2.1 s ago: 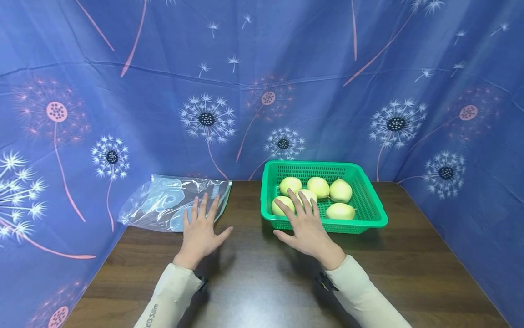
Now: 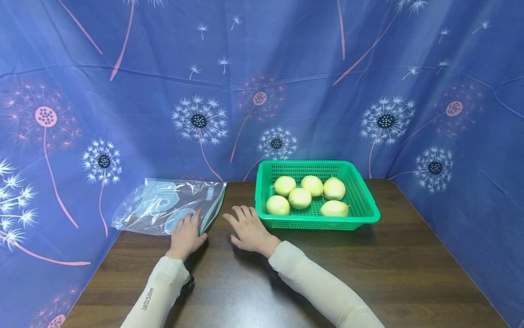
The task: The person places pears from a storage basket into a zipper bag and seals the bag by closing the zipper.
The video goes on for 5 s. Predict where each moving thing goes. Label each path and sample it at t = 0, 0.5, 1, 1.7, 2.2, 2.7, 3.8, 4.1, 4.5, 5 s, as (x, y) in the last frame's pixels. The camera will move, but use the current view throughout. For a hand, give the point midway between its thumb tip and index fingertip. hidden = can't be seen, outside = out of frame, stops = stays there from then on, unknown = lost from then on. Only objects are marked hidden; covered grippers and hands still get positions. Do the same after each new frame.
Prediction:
clear plastic zipper bag: (169, 207) (170, 206) (171, 204) (173, 205) (176, 211) (183, 214) (208, 210) (213, 211) (215, 211) (216, 206)
left hand: (206, 223) (205, 222) (203, 216) (204, 208) (200, 203) (193, 201) (194, 196) (194, 194) (188, 188) (183, 178)
right hand: (231, 227) (230, 226) (231, 220) (234, 212) (236, 207) (240, 208) (257, 209) (261, 202) (261, 187) (256, 169)

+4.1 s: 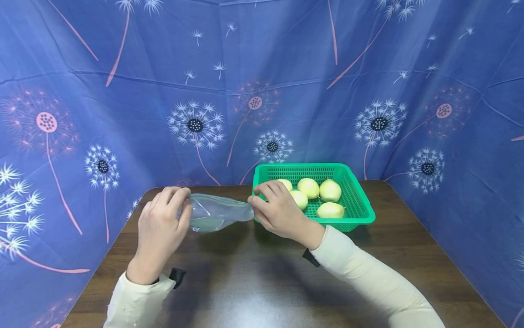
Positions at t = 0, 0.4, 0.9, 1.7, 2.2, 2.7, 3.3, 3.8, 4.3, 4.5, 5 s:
clear plastic zipper bag: (209, 212) (210, 213) (211, 208) (216, 210) (220, 214) (224, 221) (223, 225) (220, 226) (220, 228) (220, 229) (221, 232)
left hand: (190, 196) (184, 191) (179, 181) (193, 178) (203, 184) (214, 188) (235, 200) (242, 209) (244, 217) stops
right hand: (256, 204) (256, 189) (251, 171) (251, 161) (252, 162) (252, 164) (252, 167) (250, 172) (248, 176) stops

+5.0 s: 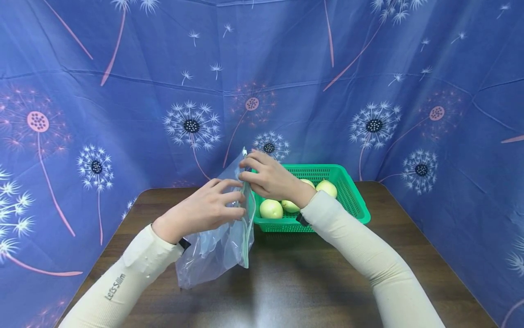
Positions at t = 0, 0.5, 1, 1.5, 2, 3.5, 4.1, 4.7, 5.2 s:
clear plastic zipper bag: (218, 233) (218, 237) (215, 243) (213, 245) (211, 247) (213, 221) (215, 216) (214, 220) (213, 224)
left hand: (243, 218) (243, 215) (240, 214) (238, 214) (228, 210) (196, 187) (195, 191) stops
right hand: (248, 179) (251, 177) (259, 186) (258, 210) (265, 211) (271, 198) (273, 198) (272, 200) (272, 205)

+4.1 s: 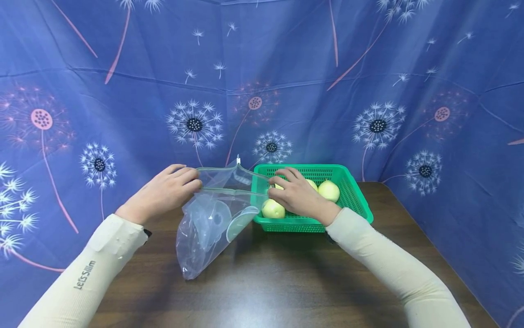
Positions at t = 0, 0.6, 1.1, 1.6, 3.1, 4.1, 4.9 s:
clear plastic zipper bag: (218, 216) (217, 220) (215, 224) (206, 227) (202, 231) stops
right hand: (276, 198) (275, 200) (275, 205) (267, 218) (251, 238) (271, 213) (284, 200)

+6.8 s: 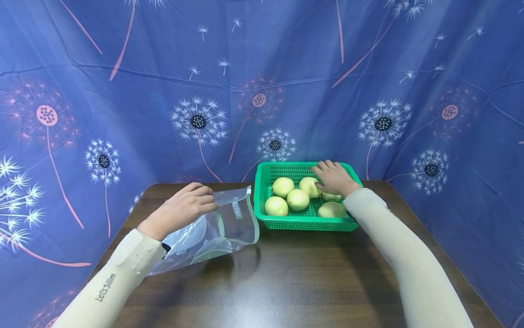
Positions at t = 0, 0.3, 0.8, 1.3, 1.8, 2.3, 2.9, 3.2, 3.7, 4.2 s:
right hand: (319, 178) (323, 175) (329, 174) (332, 174) (336, 178) (337, 180) (332, 189) stops

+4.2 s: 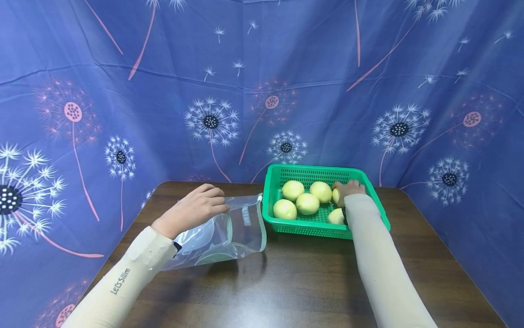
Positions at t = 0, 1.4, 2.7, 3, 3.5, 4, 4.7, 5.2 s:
pale yellow pear: (340, 194) (340, 182) (338, 172) (335, 171) (330, 170) (325, 171) (312, 176) (307, 179)
right hand: (343, 196) (342, 183) (339, 176) (337, 175) (332, 176) (327, 177) (316, 183) (311, 187)

